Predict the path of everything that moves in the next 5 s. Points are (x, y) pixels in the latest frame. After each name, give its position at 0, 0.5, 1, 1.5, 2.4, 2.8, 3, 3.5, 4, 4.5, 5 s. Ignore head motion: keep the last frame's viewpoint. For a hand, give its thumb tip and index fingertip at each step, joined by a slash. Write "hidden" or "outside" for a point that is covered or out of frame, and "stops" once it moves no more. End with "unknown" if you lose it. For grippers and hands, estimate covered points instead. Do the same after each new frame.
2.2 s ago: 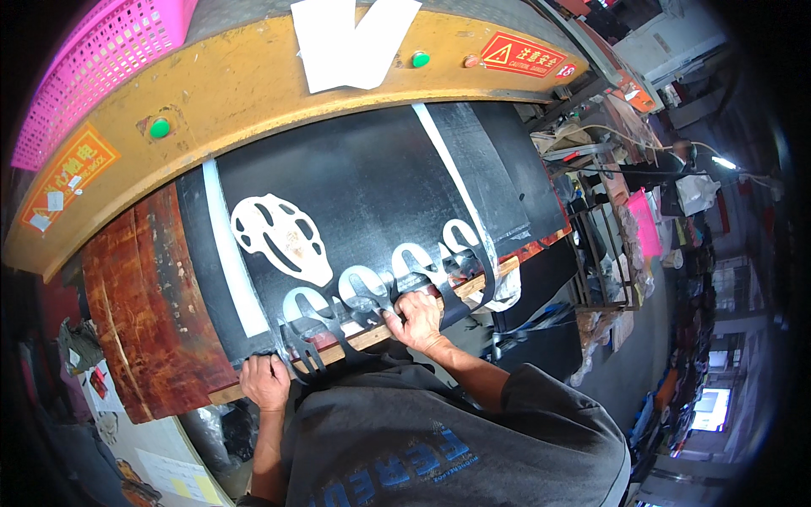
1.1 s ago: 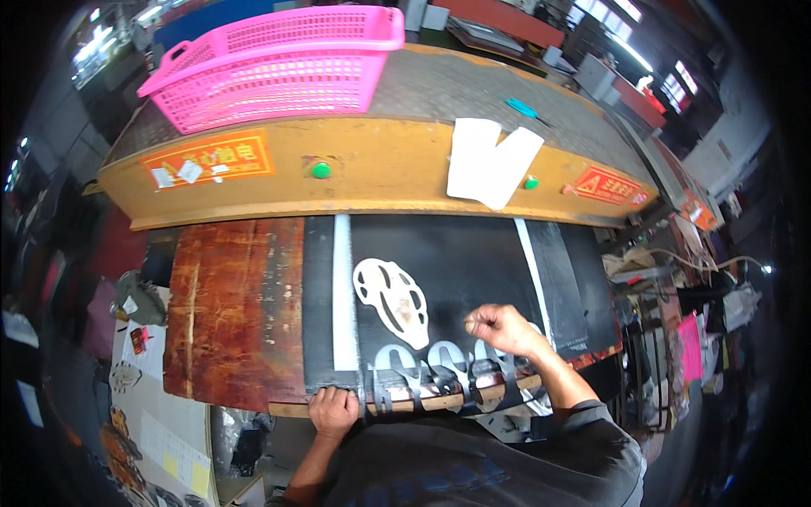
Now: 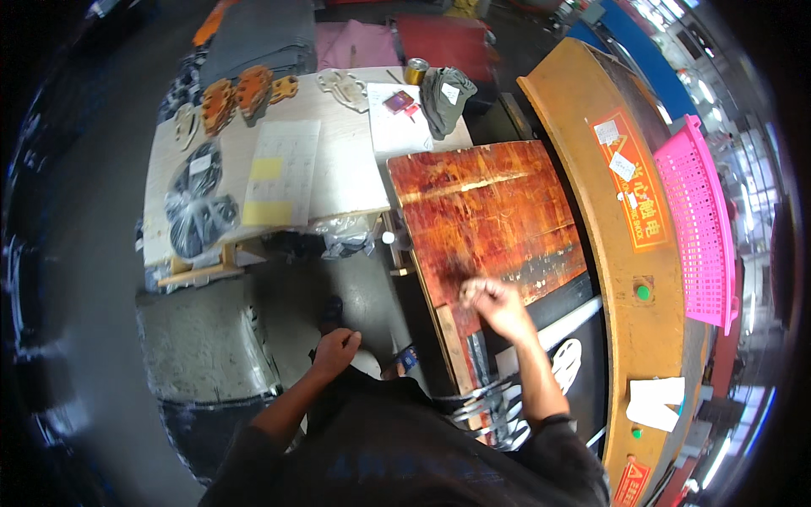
red pen: hidden (423, 121) (523, 244) (609, 417) (641, 416) stops
left hand: (360, 333)/(352, 341) (343, 216)/(335, 221) (334, 221)/(326, 225) (470, 260)/(465, 262) (646, 382)/(632, 382) stops
right hand: (467, 290)/(461, 290) (417, 126)/(427, 132) (450, 163)/(452, 160) (588, 410)/(588, 410) (648, 396)/(651, 398) stops

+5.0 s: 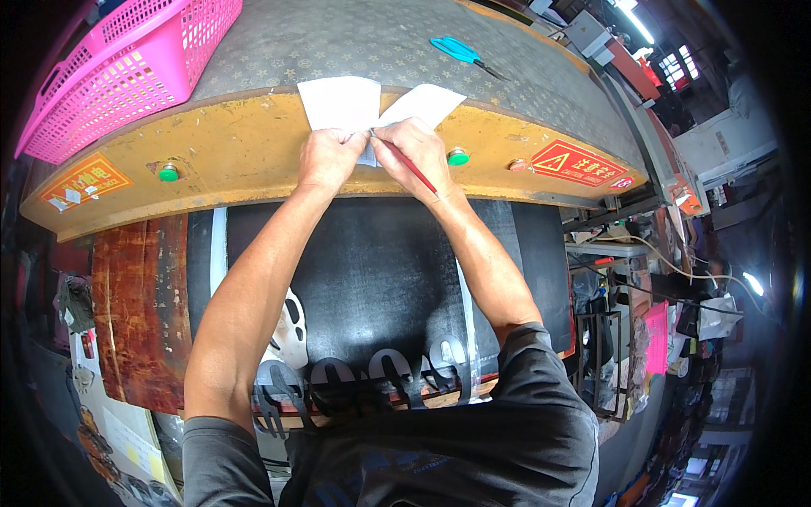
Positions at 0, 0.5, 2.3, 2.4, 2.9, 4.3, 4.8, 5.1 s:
white shoe-shaped cutting die: (290, 330) (290, 330) (290, 330) (290, 330) (290, 330) (290, 330) (266, 290) (269, 286)
red pen: (405, 161) (404, 162) (136, 328) (136, 316) (146, 195) hidden hidden hidden
left hand: (365, 136)/(356, 153) (363, 135)/(357, 153) (153, 370)/(150, 366) (144, 338)/(137, 338) (141, 250)/(136, 240) (144, 375)/(145, 366) (249, 371)/(250, 364) (261, 367)/(261, 356)
right hand: (374, 144)/(378, 137) (373, 145)/(375, 137) (163, 348)/(177, 356) (178, 364)/(187, 371) (278, 365)/(277, 365) (252, 389)/(258, 383) (263, 327)/(265, 282) (266, 322)/(264, 283)

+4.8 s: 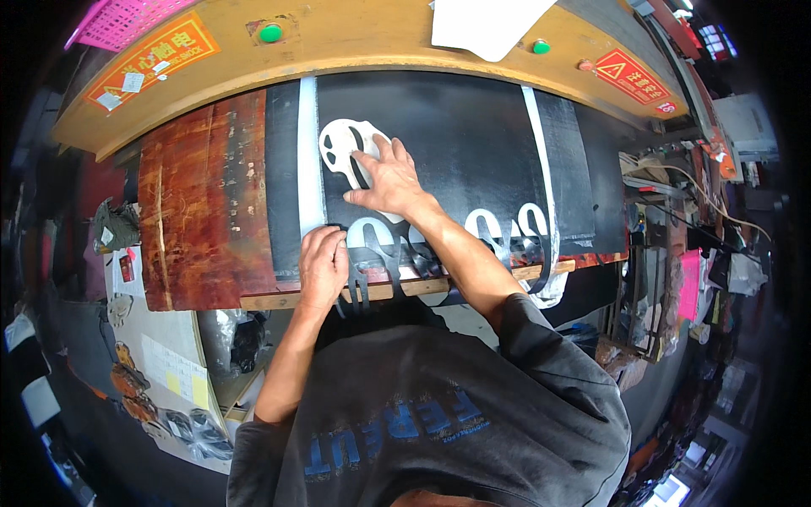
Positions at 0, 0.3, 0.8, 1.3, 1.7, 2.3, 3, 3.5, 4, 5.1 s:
white shoe-shaped cutting die: (360, 161) (361, 157) (438, 132) (427, 148) (429, 107) (425, 119) (421, 133) (499, 165) (482, 175) (473, 179)
red-brown wooden sliding press table: (203, 209) (203, 209) (203, 209) (203, 209) (197, 177) (202, 156) (204, 198) (211, 224) (211, 224) (211, 285)
black sheet with cut-outs: (437, 165) (437, 165) (437, 165) (437, 165) (442, 132) (414, 116) (448, 162) (438, 183) (438, 183) (435, 203)
left hand: (340, 244)/(342, 235) (352, 240)/(354, 228) (352, 243)/(355, 227) (349, 243)/(352, 227) (371, 199)/(369, 191) (374, 154)/(361, 156) (409, 202)/(399, 209) (420, 250)/(409, 257) (419, 248)/(410, 255) (441, 265)/(422, 269)
right hand: (355, 198)/(358, 154) (358, 194)/(356, 155) (434, 158)/(436, 125) (424, 171)/(437, 139) (522, 132)/(534, 128) (452, 147)/(457, 149) (416, 184)/(427, 141) (487, 193)/(494, 161) (476, 192)/(489, 172) (494, 217)/(493, 206)

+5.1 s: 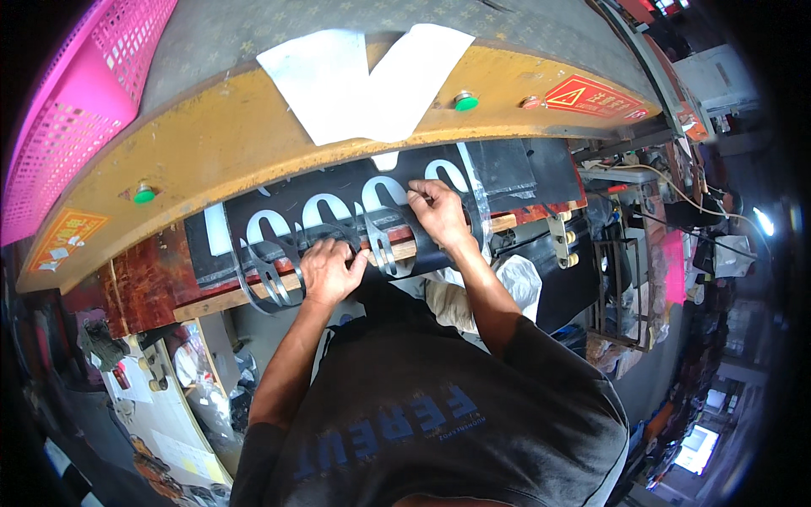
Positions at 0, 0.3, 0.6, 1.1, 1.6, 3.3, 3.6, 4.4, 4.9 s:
white shoe-shaped cutting die: (384, 160) (394, 176) (402, 211) (397, 217) (393, 211) (380, 155) (380, 155) (377, 97) (374, 95)
red-brown wooden sliding press table: (142, 281) (152, 302) (158, 325) (158, 325) (158, 325) (144, 287) (147, 238) (129, 215) (129, 215)
black sheet with cut-outs: (348, 190) (350, 221) (346, 252) (346, 252) (346, 252) (329, 187) (328, 158) (298, 128) (298, 128)
left hand: (364, 254)/(345, 260) (370, 295)/(356, 301) (346, 301)/(334, 311) (344, 310)/(334, 320) (340, 306)/(330, 315) (380, 240)/(370, 245) (362, 185)/(355, 187) (343, 156)/(335, 160) (340, 156)/(333, 158)
right hand: (412, 195)/(413, 185) (388, 203)/(408, 169) (387, 246)/(399, 208) (383, 254)/(394, 220) (378, 246)/(391, 214) (431, 228)/(431, 216) (382, 165)/(393, 138) (367, 106)/(375, 82) (362, 109)/(371, 85)

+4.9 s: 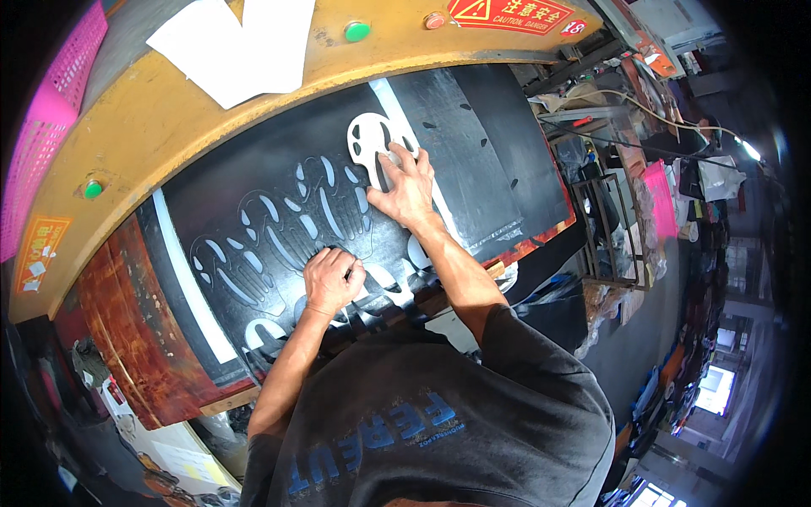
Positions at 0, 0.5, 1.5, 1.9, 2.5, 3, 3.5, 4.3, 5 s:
white shoe-shaped cutting die: (384, 160) (383, 161) (392, 171) (392, 171) (390, 171) (392, 172) (390, 169) (376, 176) (385, 177)
left hand: (358, 262)/(351, 267) (359, 263)/(352, 268) (341, 259)/(334, 266) (356, 262)/(349, 266) unknown
right hand: (375, 193)/(382, 159) (375, 195)/(380, 161) (442, 221)/(445, 214) (432, 215)/(436, 207) (396, 234)/(417, 222) (401, 231)/(421, 225) (399, 230)/(418, 224) (398, 241)/(408, 234) (409, 238)/(413, 226)

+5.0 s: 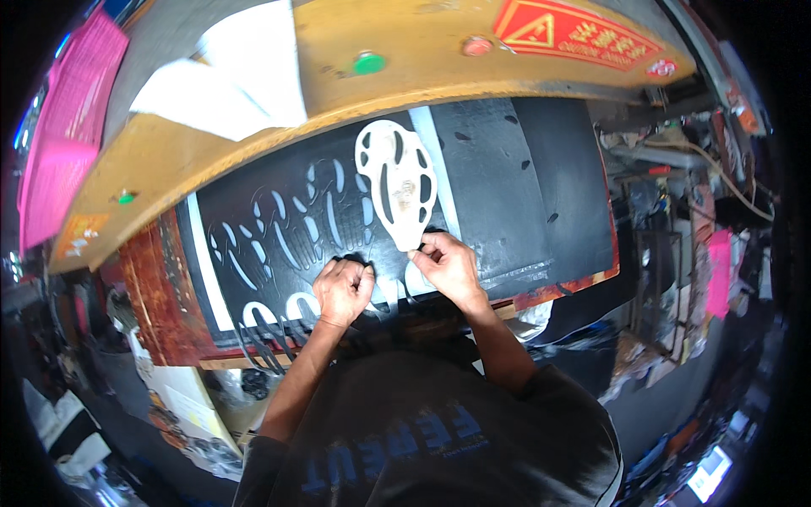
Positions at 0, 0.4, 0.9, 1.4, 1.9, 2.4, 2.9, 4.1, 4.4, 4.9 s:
white shoe-shaped cutting die: (398, 183) (408, 179) (408, 180) (415, 202) (423, 226) (431, 252) (482, 315) (575, 386) (584, 401) (521, 329)
red-brown wooden sliding press table: (158, 294) (158, 294) (159, 296) (173, 340) (179, 359) (185, 362) (199, 384) stops
black sheet with cut-outs: (310, 222) (310, 222) (311, 227) (331, 256) (349, 280) (350, 291) (359, 321) stops
left hand: (368, 269)/(358, 280) (376, 275)/(368, 282) (377, 284)/(368, 289) (399, 318)/(387, 308) (408, 321)/(391, 313) (420, 354)/(408, 353) (439, 372)/(430, 373) (410, 357)/(400, 363) (414, 359)/(405, 364) (424, 363)/(415, 367)
right hand: (413, 253)/(420, 240) (435, 217)/(445, 205) (433, 176)/(445, 155) (414, 265)/(438, 229) (466, 282)/(479, 258) (462, 310)/(482, 281) (479, 345)/(485, 301) (591, 395)/(571, 379) (597, 411)/(584, 384) (518, 344)/(522, 321)

